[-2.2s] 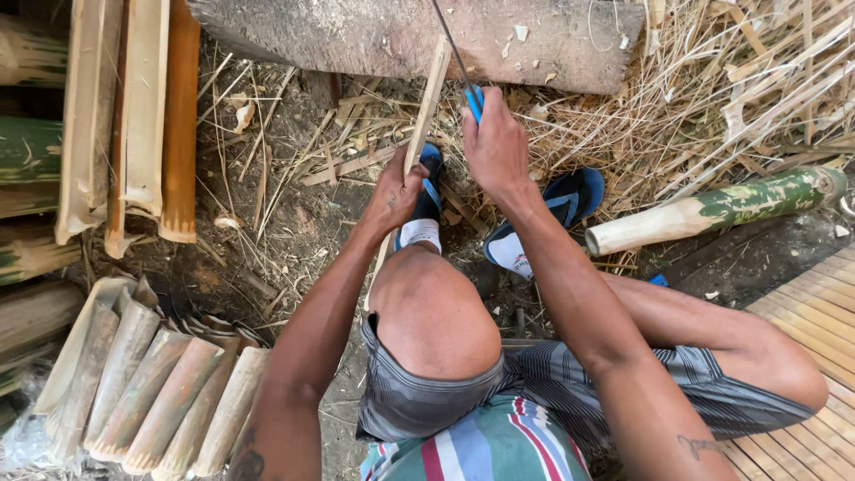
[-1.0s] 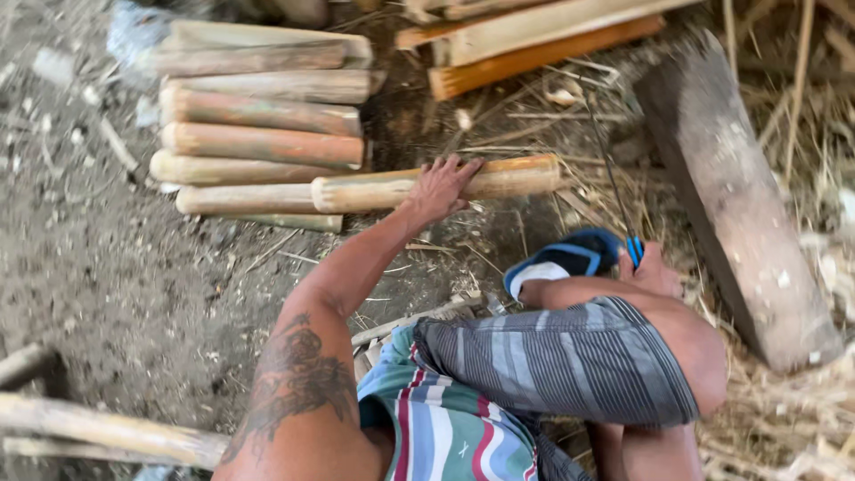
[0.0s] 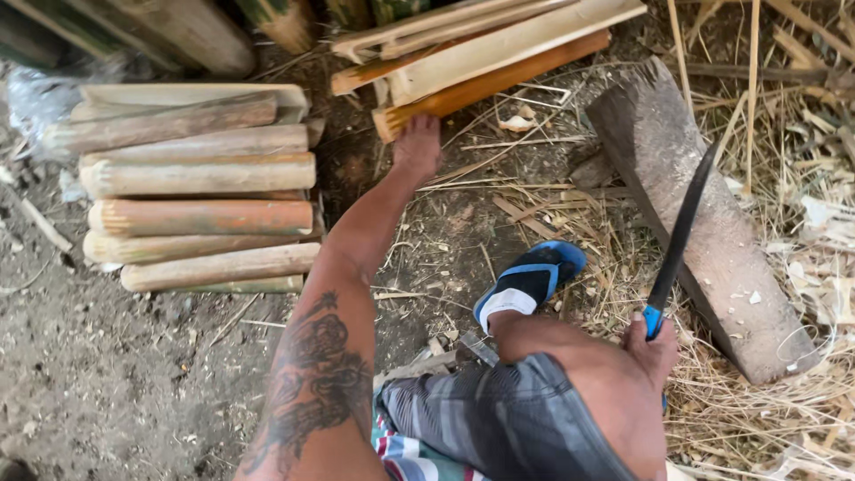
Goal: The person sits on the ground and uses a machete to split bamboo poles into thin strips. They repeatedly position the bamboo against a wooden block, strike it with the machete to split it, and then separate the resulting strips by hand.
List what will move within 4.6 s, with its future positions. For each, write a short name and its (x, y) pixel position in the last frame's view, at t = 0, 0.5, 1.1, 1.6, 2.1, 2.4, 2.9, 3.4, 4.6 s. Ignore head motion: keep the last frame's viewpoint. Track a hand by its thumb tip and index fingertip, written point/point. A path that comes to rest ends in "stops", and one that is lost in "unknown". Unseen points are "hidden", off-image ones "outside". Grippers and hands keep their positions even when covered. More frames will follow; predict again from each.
blue-handled machete: (679, 240) (688, 243) (743, 311) outside outside outside outside outside outside
orange split bamboo piece: (494, 83) (541, 63) (699, 135) outside outside outside outside outside outside
left hand: (438, 157)/(432, 118) (449, 111)/(454, 90) (716, 166)/(715, 120) outside outside outside outside outside outside
right hand: (636, 316)/(641, 327) (618, 299)/(621, 307) (674, 368)/(685, 367) outside outside outside outside outside outside

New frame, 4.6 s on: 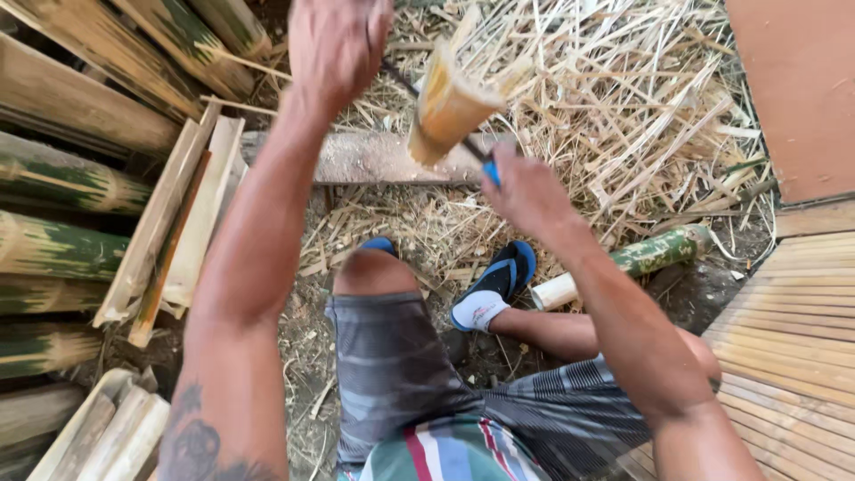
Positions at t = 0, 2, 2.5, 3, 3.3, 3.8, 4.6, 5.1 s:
blue-handled machete: (448, 123) (459, 156) (445, 145) (438, 149) (454, 118) (440, 126) (468, 153) (450, 131)
orange split bamboo piece: (446, 110) hidden hidden (427, 127) (429, 126) (412, 111) (381, 83) (406, 102)
left hand: outside/(366, 1) (470, 1)/(476, 45) unknown
right hand: (484, 165)/(500, 161) (453, 183)/(461, 168) (448, 188)/(449, 188) (443, 177)/(454, 173) (455, 161)/(462, 155) (448, 182)/(458, 177) (483, 221)/(487, 224) (484, 220)/(468, 230)

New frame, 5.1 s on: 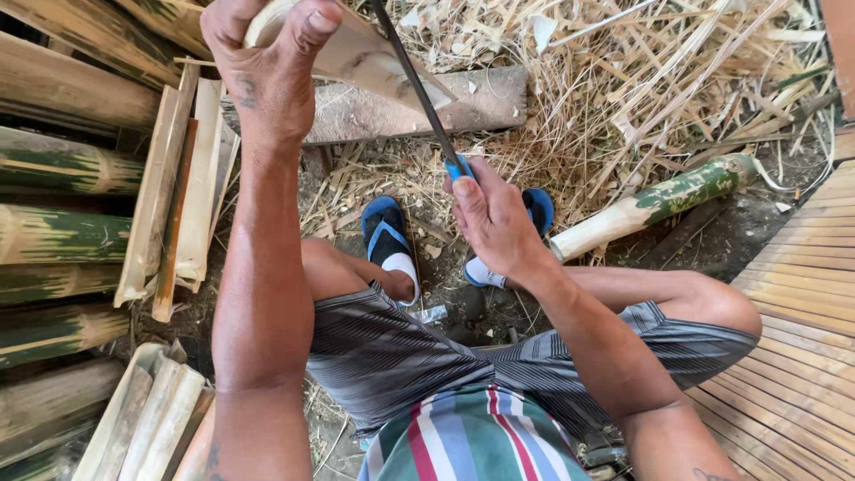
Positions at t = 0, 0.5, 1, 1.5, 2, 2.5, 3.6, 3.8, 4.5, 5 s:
blue-handled machete: (417, 87) (441, 82) (450, 96) (403, 88) (391, 98) (451, 89) (403, 83) (390, 78) (393, 83) (465, 119)
orange split bamboo piece: (354, 56) (358, 51) (314, 47) (300, 45) (301, 49) (310, 53) (340, 46) (347, 46) (335, 36) (342, 27)
left hand: (335, 24)/(314, 1) (323, 13)/(317, 9) outside (188, 1)/outside (192, 8)/outside (187, 6)/outside (342, 3)/outside outside outside (348, 52)/(346, 32)
right hand: (463, 187)/(451, 198) (471, 166)/(469, 187) (467, 158)/(469, 182) (419, 148)/(418, 164) (412, 151)/(412, 162) (467, 159)/(468, 176) (441, 177)/(438, 195) (419, 166)/(411, 188) (425, 167)/(423, 181) (483, 166)/(474, 188)

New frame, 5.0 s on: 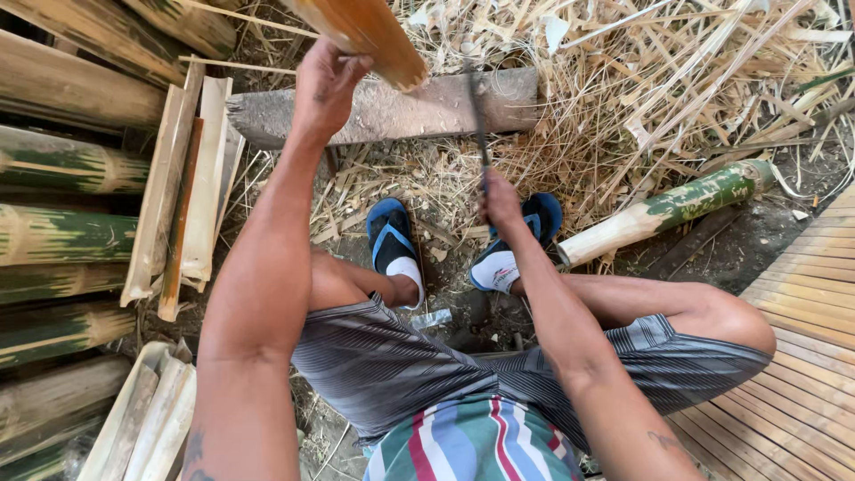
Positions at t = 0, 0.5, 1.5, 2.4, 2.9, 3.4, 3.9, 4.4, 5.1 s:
blue-handled machete: (478, 120) (484, 118) (449, 104) (446, 108) (450, 109) (454, 106) (561, 130) (461, 124) (424, 121)
orange split bamboo piece: (358, 24) (459, 21) (344, 57) (356, 47) (375, 51) (389, 54) (338, 77) (374, 222) (386, 239)
left hand: (363, 50)/(362, 29) (417, 38)/(407, 23) outside (316, 11)/outside unknown
right hand: (494, 169)/(484, 190) (502, 183)/(495, 203) (468, 164)/(472, 189) (461, 178)/(457, 200) (466, 171)/(458, 196) (457, 172)/(447, 185) (522, 193)/(521, 203) (472, 194)/(482, 182) (439, 165)/(448, 161)

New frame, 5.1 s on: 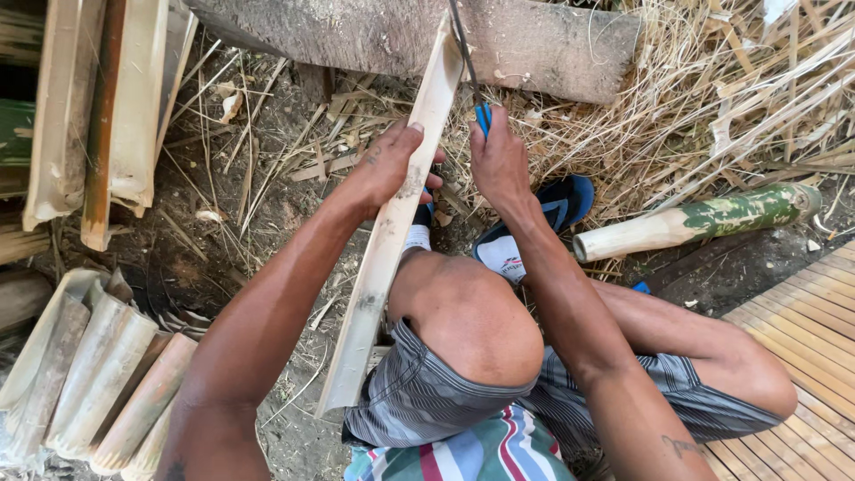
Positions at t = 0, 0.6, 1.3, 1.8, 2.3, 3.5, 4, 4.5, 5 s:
blue-handled machete: (466, 56) (474, 53) (483, 63) (495, 73) (441, 66) (504, 65) (515, 74) (504, 71) (496, 65)
orange split bamboo piece: (397, 214) (399, 209) (398, 209) (232, 170) (178, 72) (280, 189) (421, 172) (422, 174) (416, 177)
left hand: (416, 128)/(432, 132) (416, 125)/(431, 130) (418, 127)/(429, 128) (352, 102)/(343, 111) (356, 59)/(337, 63) (369, 135)/(372, 112) (440, 187)/(425, 123) (443, 185)/(431, 123) (436, 186)/(426, 120)
right hand: (475, 124)/(486, 119) (474, 120)/(486, 114) (477, 120)/(486, 112) (491, 147)/(497, 148) (465, 129)/(475, 124) (485, 140)/(489, 144) (492, 134)/(500, 128) (487, 125)/(496, 119) (482, 119)/(490, 116)

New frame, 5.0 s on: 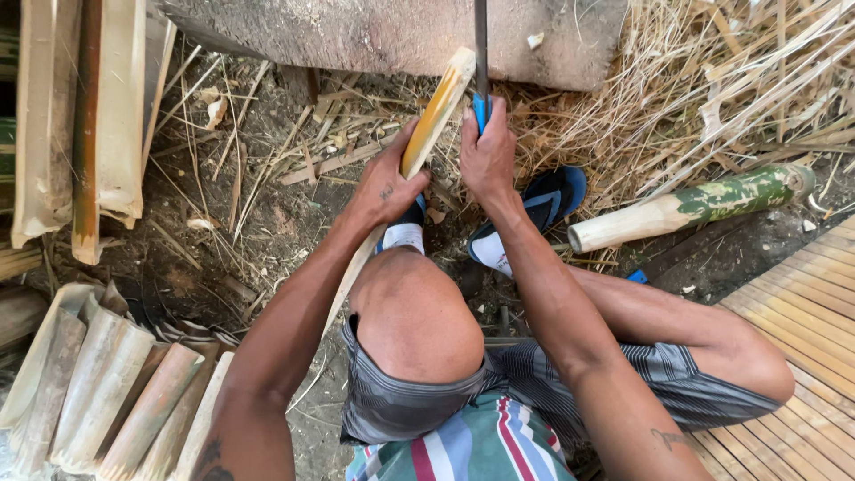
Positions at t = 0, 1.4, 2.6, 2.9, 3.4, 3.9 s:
blue-handled machete: (481, 53) (476, 34) (471, 22) (469, 24) (471, 23) (500, 14)
orange split bamboo piece: (403, 171) (395, 152) (231, 65) (220, 52) (221, 56) (242, 69)
left hand: (424, 180)/(411, 112) (406, 166)/(402, 90) (343, 58)/(376, 20) (316, 42)/(372, 23) (316, 36)/(375, 18) (318, 38)/(364, 18)
right hand: (468, 109)/(477, 106) (484, 93)/(499, 101) (486, 72)/(500, 68) (494, 72)/(507, 79) (488, 71)/(501, 76) (502, 58)/(516, 61)

